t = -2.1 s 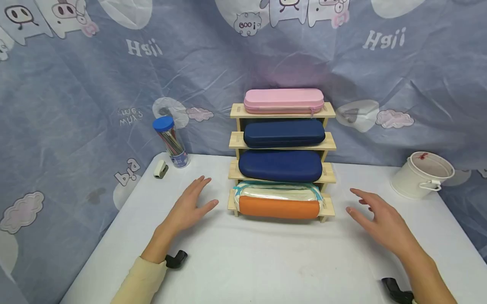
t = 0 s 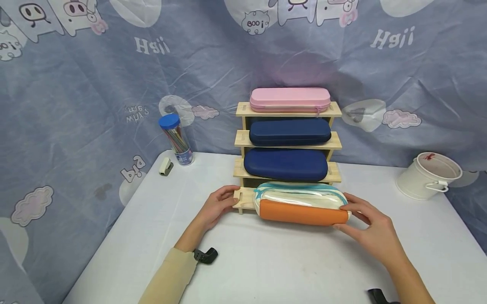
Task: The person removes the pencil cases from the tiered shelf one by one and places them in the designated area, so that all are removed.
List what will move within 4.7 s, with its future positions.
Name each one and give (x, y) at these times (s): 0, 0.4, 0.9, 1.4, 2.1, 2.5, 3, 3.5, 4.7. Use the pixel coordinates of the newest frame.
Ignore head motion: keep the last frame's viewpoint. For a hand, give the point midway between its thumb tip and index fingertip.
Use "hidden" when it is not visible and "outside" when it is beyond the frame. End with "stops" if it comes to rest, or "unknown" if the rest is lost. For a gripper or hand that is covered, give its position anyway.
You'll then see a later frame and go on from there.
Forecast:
orange and cream pencil pouch with teal zipper: (302, 204) (324, 207) (342, 212) (358, 214) (383, 219) (396, 216) (395, 217) (391, 219) (392, 221)
right hand: (343, 218) (368, 222) (387, 228) (405, 232) (432, 237) (444, 237) (440, 236) (434, 240) (389, 212)

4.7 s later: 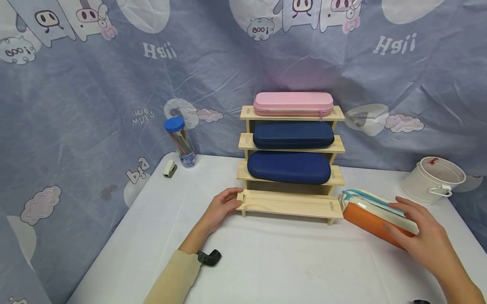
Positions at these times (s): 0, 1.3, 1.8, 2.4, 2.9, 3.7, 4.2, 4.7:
wide rounded navy pencil case: (289, 167) (289, 167) (289, 167) (289, 167) (289, 167) (291, 168) (296, 170) (303, 174)
right hand: (392, 215) (353, 190) (341, 182) (330, 177) (324, 173) (322, 177) (329, 180) (337, 186)

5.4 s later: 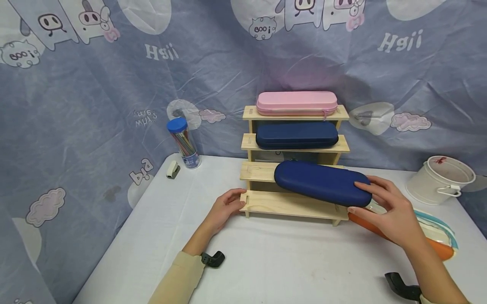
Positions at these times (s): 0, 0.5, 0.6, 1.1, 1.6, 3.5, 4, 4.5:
wide rounded navy pencil case: (323, 183) (337, 190) (341, 193) (356, 203) (368, 211) hidden (398, 251) (395, 250)
right hand: (360, 197) (378, 206) (381, 209) (399, 218) (413, 225) unknown

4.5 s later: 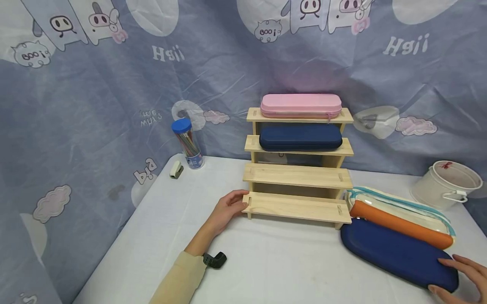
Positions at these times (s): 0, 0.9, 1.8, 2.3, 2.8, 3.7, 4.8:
left hand: (253, 199) (254, 199) (254, 199) (253, 198) (253, 198) (253, 198) (249, 189)
right hand: (442, 274) (414, 228) (378, 205) (368, 190) (357, 179) (346, 178) (347, 179)

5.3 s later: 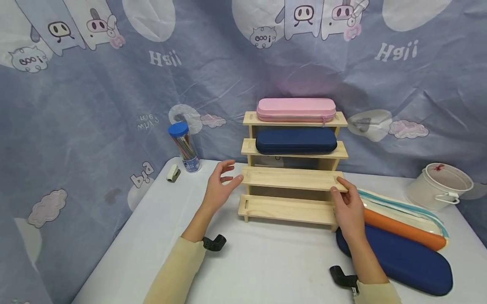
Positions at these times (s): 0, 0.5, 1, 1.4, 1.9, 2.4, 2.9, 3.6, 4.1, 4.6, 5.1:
slim dark blue pencil case: (296, 140) (296, 140) (296, 140) (296, 140) (296, 140) (291, 140) (281, 141) (262, 140) (242, 142) (228, 147) (212, 151)
left hand: (243, 169) (250, 152) (261, 139) (269, 137) (272, 142) (266, 141) (256, 143) (236, 145) (218, 149) (205, 159) (190, 164)

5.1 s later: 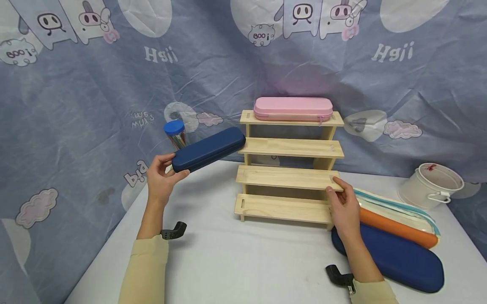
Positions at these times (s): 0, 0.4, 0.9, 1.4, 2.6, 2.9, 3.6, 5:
slim dark blue pencil case: (209, 149) (204, 154) (207, 171) (208, 180) (220, 179) stops
left hand: (187, 163) (184, 169) (188, 183) (188, 191) (193, 178) (201, 164) (226, 133) (262, 106)

